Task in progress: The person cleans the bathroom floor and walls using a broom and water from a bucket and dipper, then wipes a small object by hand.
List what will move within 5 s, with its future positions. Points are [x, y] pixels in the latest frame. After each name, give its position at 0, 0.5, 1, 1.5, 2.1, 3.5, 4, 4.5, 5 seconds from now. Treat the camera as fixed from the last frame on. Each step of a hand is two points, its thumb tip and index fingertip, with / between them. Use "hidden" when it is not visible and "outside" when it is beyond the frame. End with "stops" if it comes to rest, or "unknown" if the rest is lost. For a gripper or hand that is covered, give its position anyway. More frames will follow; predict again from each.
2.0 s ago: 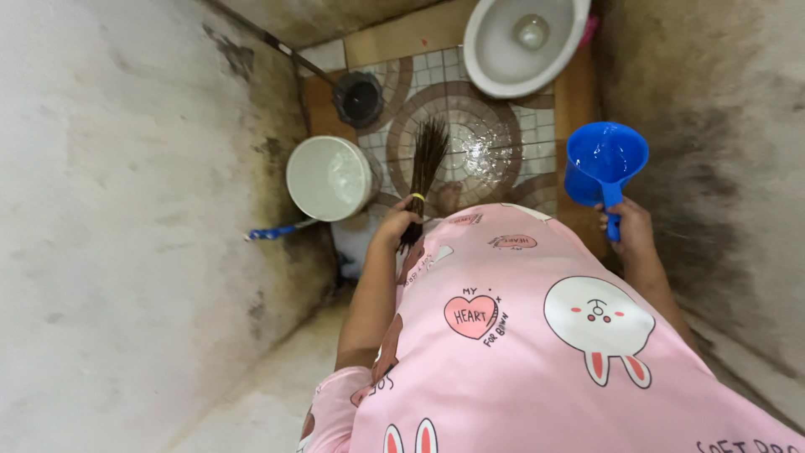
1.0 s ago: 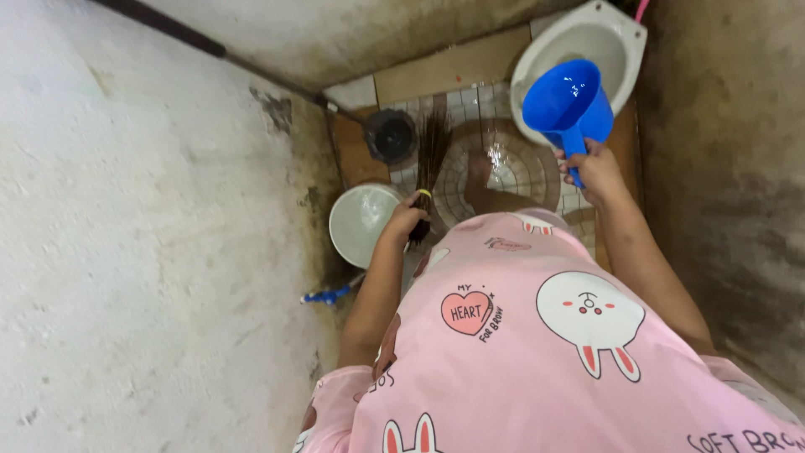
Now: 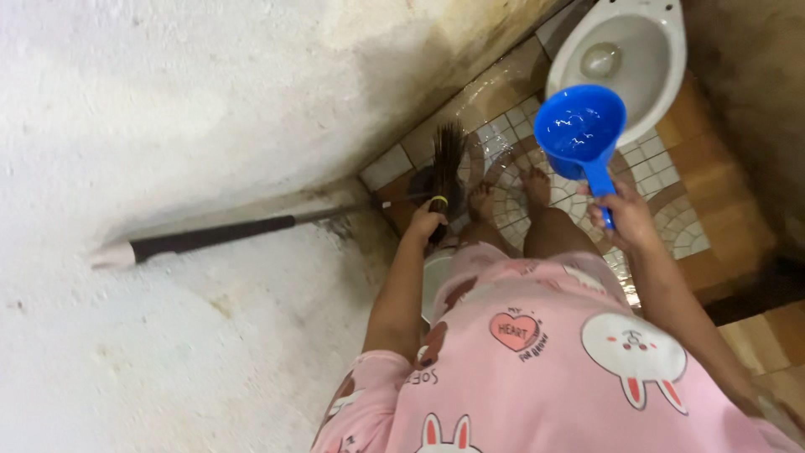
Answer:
brown stick broom with yellow band: [444, 180] [439, 167] [486, 198] [449, 159] [503, 205] [592, 277] [626, 280] [631, 282] [692, 294]
blue plastic water dipper: [580, 135] [540, 161] [556, 159] [593, 182] [620, 219] [673, 333] [676, 360] [731, 355] [798, 377]
left hand: [445, 222]/[437, 199] [444, 207]/[437, 192] [468, 237]/[472, 213] [433, 208]/[432, 179] [475, 240]/[480, 230] [583, 307]/[573, 295] [590, 305]/[593, 286] [599, 305]/[603, 290] [650, 315]/[659, 298]
right hand: [597, 201]/[586, 179] [554, 221]/[548, 200] [562, 223]/[559, 201] [586, 244]/[588, 223] [604, 279]/[605, 264] [643, 384]/[646, 366] [646, 403]/[650, 386] [682, 390]/[698, 376] [732, 398]/[743, 391]

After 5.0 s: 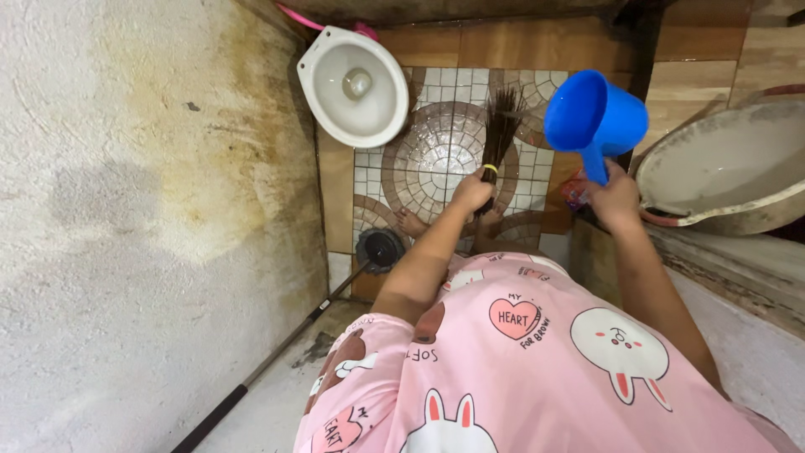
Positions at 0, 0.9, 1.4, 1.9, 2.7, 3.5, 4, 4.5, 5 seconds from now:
brown stick broom with yellow band: [496, 148] [500, 152] [454, 111] [428, 59] [425, 35] [432, 28] [409, 26] [481, 24] [397, 29]
blue plastic water dipper: [594, 118] [619, 134] [575, 88] outside outside outside outside outside outside
left hand: [491, 191]/[489, 173] [497, 188]/[497, 175] [457, 155]/[451, 137] [435, 103]/[428, 103] [438, 69]/[433, 72] [440, 70]/[436, 65] [424, 52]/[422, 53] [483, 55]/[475, 44] [420, 60]/[415, 57]
right hand: [585, 180]/[588, 166] [621, 195]/[620, 181] [579, 153]/[583, 138] [509, 46]/[517, 20] [502, 22]/[516, 7] [511, 22]/[524, 12] outside outside outside

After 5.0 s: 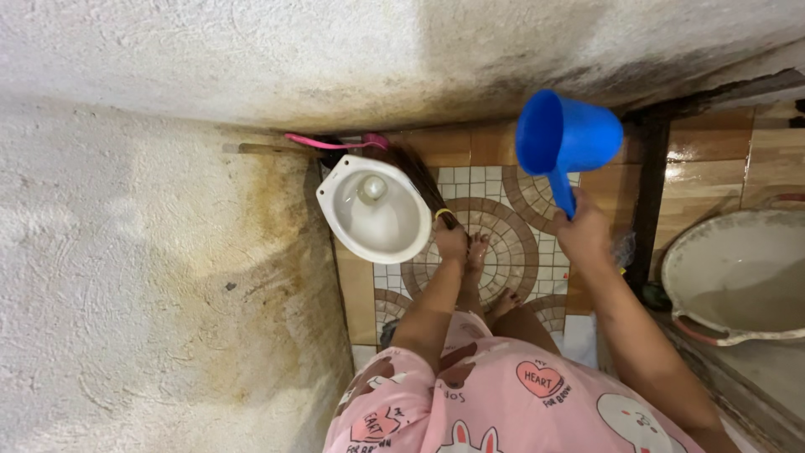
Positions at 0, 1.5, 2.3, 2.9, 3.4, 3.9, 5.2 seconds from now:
brown stick broom with yellow band: [430, 194] [506, 184] [447, 195] [518, 197] [470, 249] [471, 292] [554, 423]
blue plastic water dipper: [566, 137] [577, 125] [595, 116] [607, 133] [531, 175] [473, 226] [501, 435]
left hand: [457, 224]/[449, 217] [508, 216]/[501, 204] [475, 228]/[466, 217] [502, 228]/[500, 218] [461, 284]/[464, 261] [495, 321]/[477, 301] [582, 426]/[561, 417]
right hand: [561, 212]/[568, 191] [567, 207]/[571, 183] [594, 215]/[597, 194] [605, 232]/[607, 212] [589, 227]/[577, 220] [565, 232]/[546, 226] [524, 425]/[515, 416]

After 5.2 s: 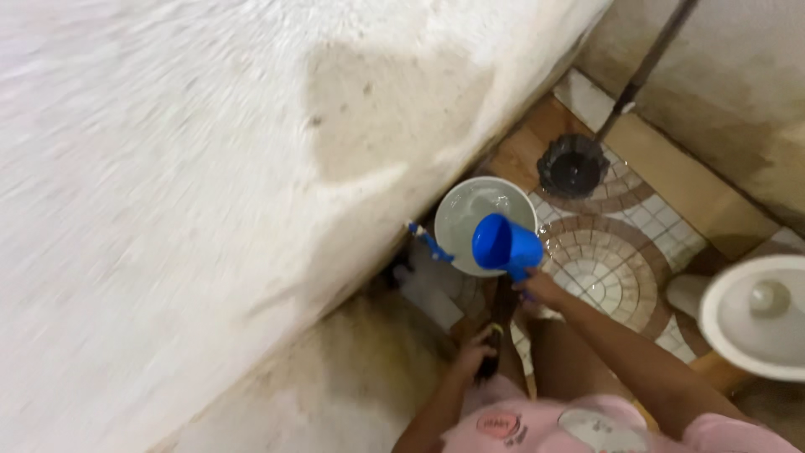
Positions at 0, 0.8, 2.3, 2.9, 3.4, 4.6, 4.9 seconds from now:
brown stick broom with yellow band: [501, 318] [523, 282] [528, 325] [552, 286] [581, 275] outside outside
blue plastic water dipper: [507, 245] [497, 207] [596, 267] [646, 310] [654, 389] outside outside
left hand: [496, 351]/[497, 324] [500, 318]/[498, 307] [514, 318]/[510, 309] [509, 328]/[519, 323] [533, 284]/[530, 290] outside outside/[755, 452]
right hand: [513, 286]/[514, 276] [502, 238]/[499, 232] [608, 345]/[602, 331] [624, 377]/[622, 380] [599, 431]/[595, 435] outside outside

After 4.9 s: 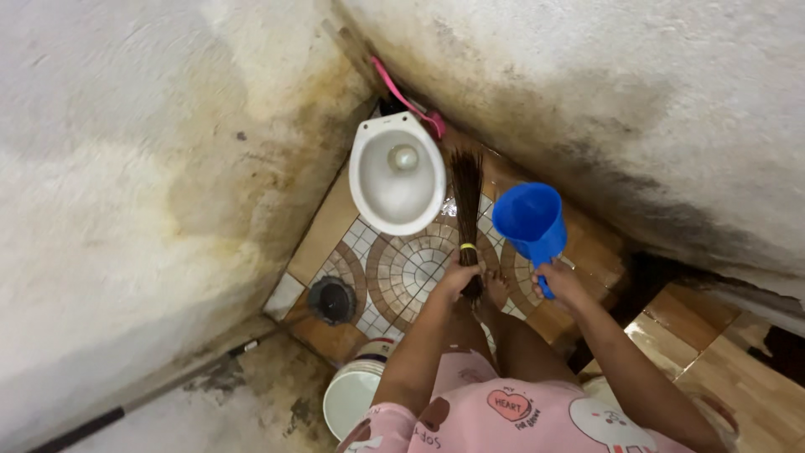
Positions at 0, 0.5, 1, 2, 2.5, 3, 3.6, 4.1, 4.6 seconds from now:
brown stick broom with yellow band: [468, 224] [466, 191] [493, 204] [572, 265] [608, 286] [526, 255] [474, 198] [513, 218] [573, 262]
blue plastic water dipper: [531, 223] [524, 185] [539, 197] [628, 272] [665, 302] [597, 266] [531, 195] [565, 228] [634, 291]
left hand: [479, 269]/[473, 250] [484, 225]/[461, 208] [502, 234]/[491, 222] [573, 299]/[558, 270] [606, 324]/[595, 287] [526, 309]/[508, 279] [491, 231]/[473, 217] [515, 250]/[510, 225] [578, 297]/[571, 294]
right hand: [538, 268]/[539, 264] [526, 231]/[523, 231] [534, 245]/[532, 242] [614, 317]/[611, 317] [645, 352]/[643, 351] [600, 326]/[597, 319] [525, 243]/[526, 240] [550, 270]/[550, 270] [611, 324]/[609, 324]

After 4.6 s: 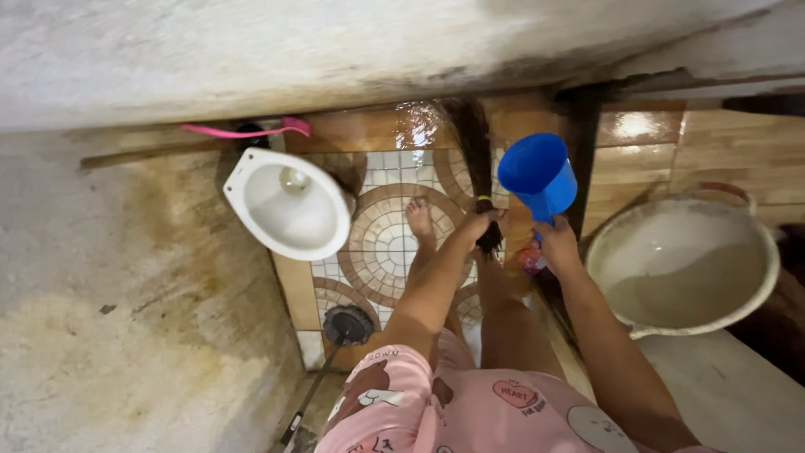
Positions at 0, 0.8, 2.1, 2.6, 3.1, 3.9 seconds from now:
brown stick broom with yellow band: [481, 179] [537, 200] [500, 310] [482, 381] [473, 388] [458, 375]
blue plastic water dipper: [538, 176] [609, 195] [535, 382] [500, 452] outside outside
left hand: [504, 210]/[501, 206] [540, 242]/[536, 221] [466, 329]/[483, 305] [451, 392]/[447, 380] [444, 394]/[437, 389] [425, 389]/[446, 355]
right hand: [537, 223]/[537, 223] [603, 258]/[601, 255] [488, 401]/[485, 401] outside outside outside

